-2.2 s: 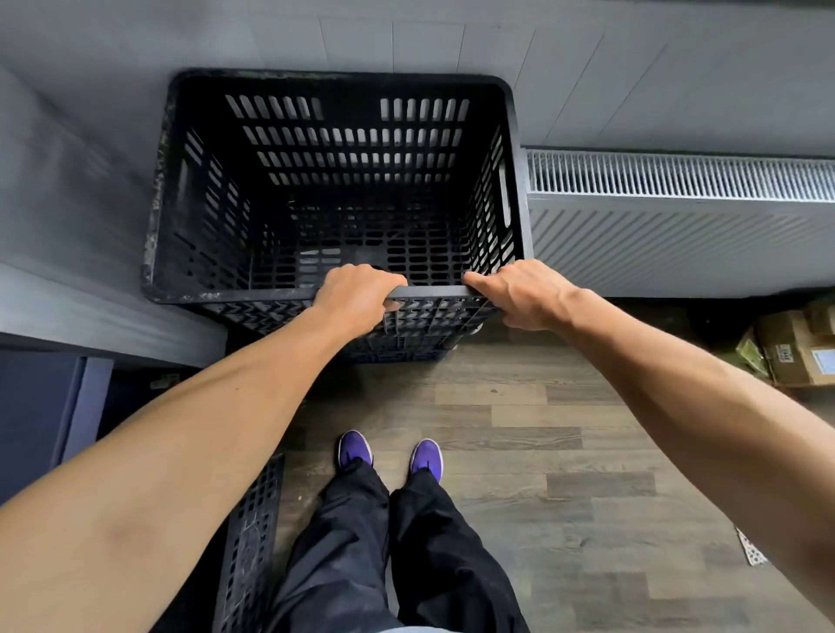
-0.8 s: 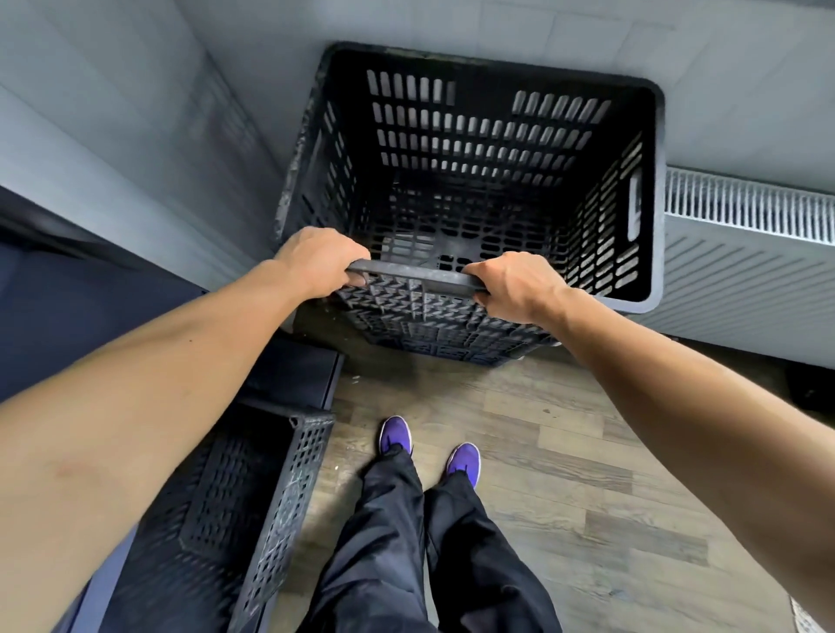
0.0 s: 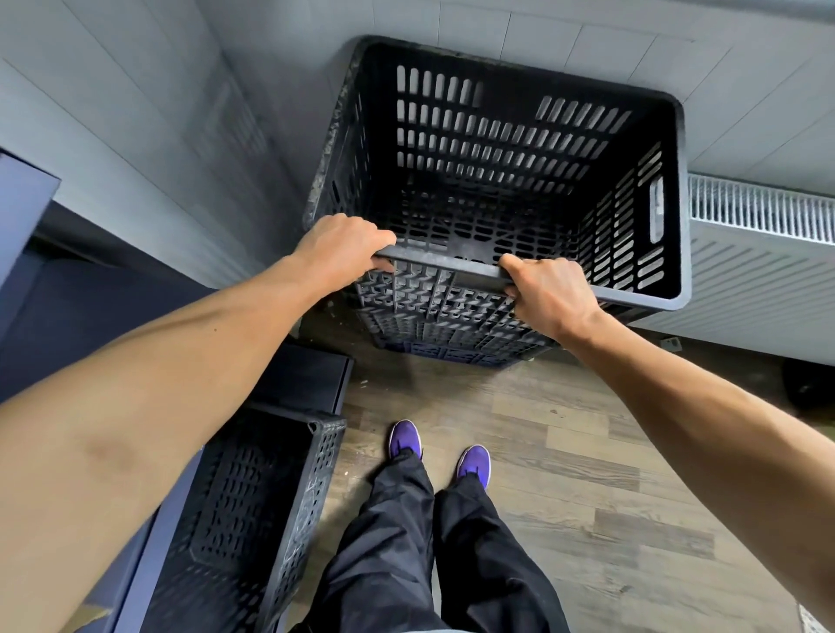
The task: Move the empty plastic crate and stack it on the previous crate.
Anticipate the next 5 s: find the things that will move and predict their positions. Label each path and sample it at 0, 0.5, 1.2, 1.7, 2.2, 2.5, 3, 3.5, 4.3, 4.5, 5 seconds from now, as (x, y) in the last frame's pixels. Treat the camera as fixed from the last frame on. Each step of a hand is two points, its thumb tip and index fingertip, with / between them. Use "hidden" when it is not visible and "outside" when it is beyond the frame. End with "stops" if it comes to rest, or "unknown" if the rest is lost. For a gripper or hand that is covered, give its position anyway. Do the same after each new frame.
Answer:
left hand: (397, 264)/(371, 251) (400, 272)/(379, 266) (443, 283)/(431, 273) (445, 280)/(435, 264) (446, 284)/(435, 268) (387, 278)/(381, 261) (380, 260)/(384, 239) (385, 266)/(383, 255) (383, 268)/(382, 254) (384, 268)/(382, 256) (383, 265)/(374, 255)
right hand: (516, 283)/(512, 269) (514, 284)/(516, 270) (557, 304)/(571, 302) (563, 296)/(574, 298) (549, 301)/(551, 286) (475, 290)/(480, 268) (410, 267)/(422, 256) (414, 274)/(427, 264) stops

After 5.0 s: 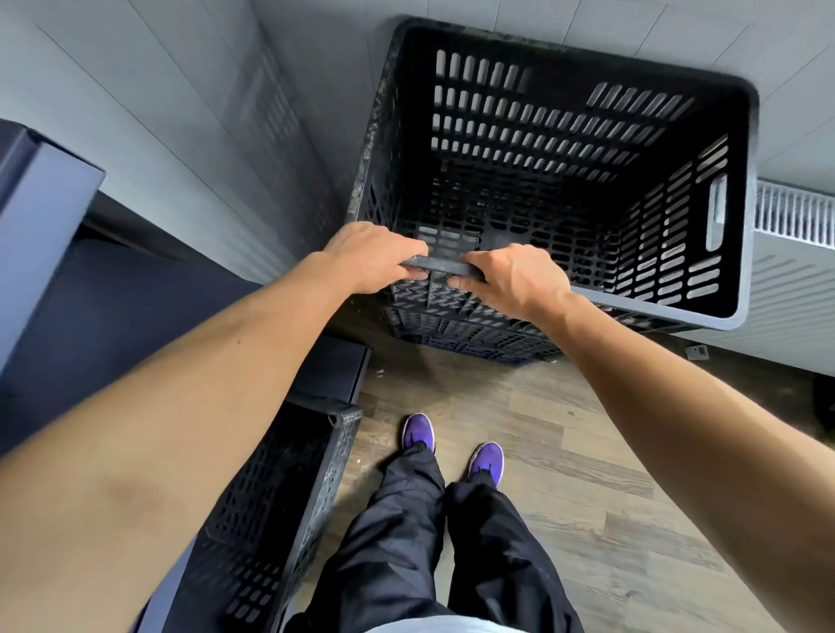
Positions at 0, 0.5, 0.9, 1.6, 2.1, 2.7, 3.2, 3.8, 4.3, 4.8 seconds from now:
black slotted crate with rounded rim: (538, 193) (537, 193) (535, 186) (534, 190) (535, 192) (542, 188) (553, 193) (552, 187) (550, 186) (472, 253)
left hand: (427, 267)/(416, 254) (429, 272)/(415, 263) (425, 263)/(410, 252) (432, 270)/(419, 256) (447, 278)/(440, 251) (571, 296)/(546, 291) (569, 299)/(558, 290) (573, 293)/(561, 288) (568, 297)/(545, 293) (565, 328)/(566, 282)
right hand: (453, 277)/(473, 270) (458, 282)/(483, 281) (454, 271)/(478, 272) (460, 283)/(483, 280) (485, 294)/(504, 289) (632, 320)/(644, 312) (651, 318)/(655, 317) (650, 316)/(662, 321) (639, 313)/(642, 311) (613, 332)/(609, 286)

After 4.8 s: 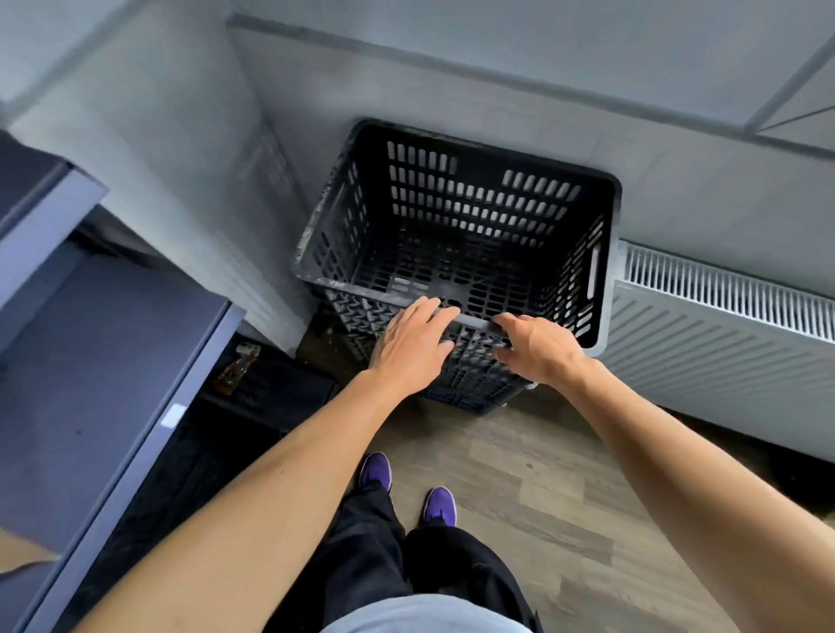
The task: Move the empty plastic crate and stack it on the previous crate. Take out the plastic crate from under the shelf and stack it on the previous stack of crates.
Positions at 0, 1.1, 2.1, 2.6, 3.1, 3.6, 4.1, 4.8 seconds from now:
black crate with corner posts and emblem: (222, 531) (222, 531) (222, 531) (222, 531) (188, 510) (209, 523) (253, 543) (328, 602)
left hand: (449, 338)/(453, 303) (202, 619)/(201, 571) (234, 619)/(215, 593) (248, 567)/(220, 547) (237, 558)/(230, 558) (242, 593)/(237, 574) (255, 614)/(254, 588) outside
right hand: (493, 347)/(496, 313) (267, 571)/(252, 534) (270, 543)/(257, 521) (258, 531)/(239, 507) (268, 497)/(260, 490) (287, 519)/(278, 511) (318, 541)/(324, 531) outside

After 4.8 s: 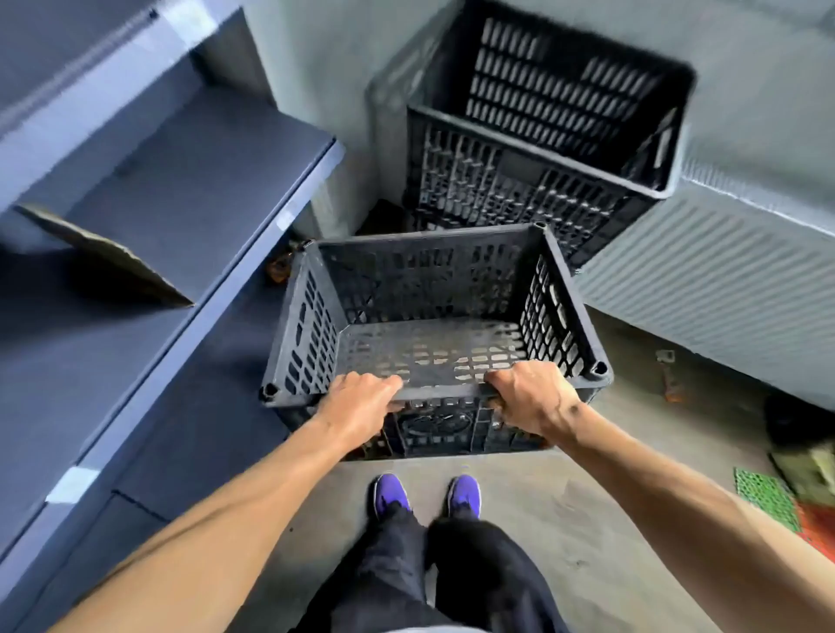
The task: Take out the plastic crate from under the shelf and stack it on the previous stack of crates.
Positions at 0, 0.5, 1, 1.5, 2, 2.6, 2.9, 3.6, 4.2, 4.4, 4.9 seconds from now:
black crate with corner posts and emblem: (434, 339) (628, 321) outside outside outside outside outside outside outside stops
left hand: (386, 396)/(391, 389) (467, 367)/(485, 358) (671, 247)/(652, 210) (585, 55)/(588, 8) outside outside outside outside outside stops
right hand: (489, 392)/(492, 380) (650, 409)/(646, 367) outside (789, 79)/(810, 29) outside outside outside outside outside outside outside

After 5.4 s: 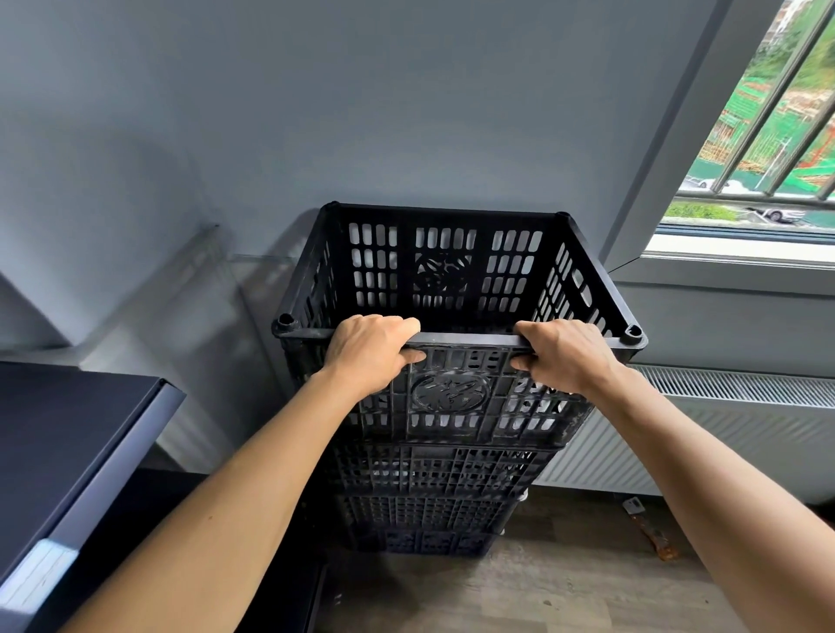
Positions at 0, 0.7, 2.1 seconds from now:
black crate with corner posts and emblem: (451, 321) (450, 321) (452, 352)
left hand: (428, 348)/(407, 336) (427, 344)/(410, 340) (425, 387)/(424, 333)
right hand: (513, 359)/(530, 346) (517, 355)/(529, 345) (535, 407)/(530, 340)

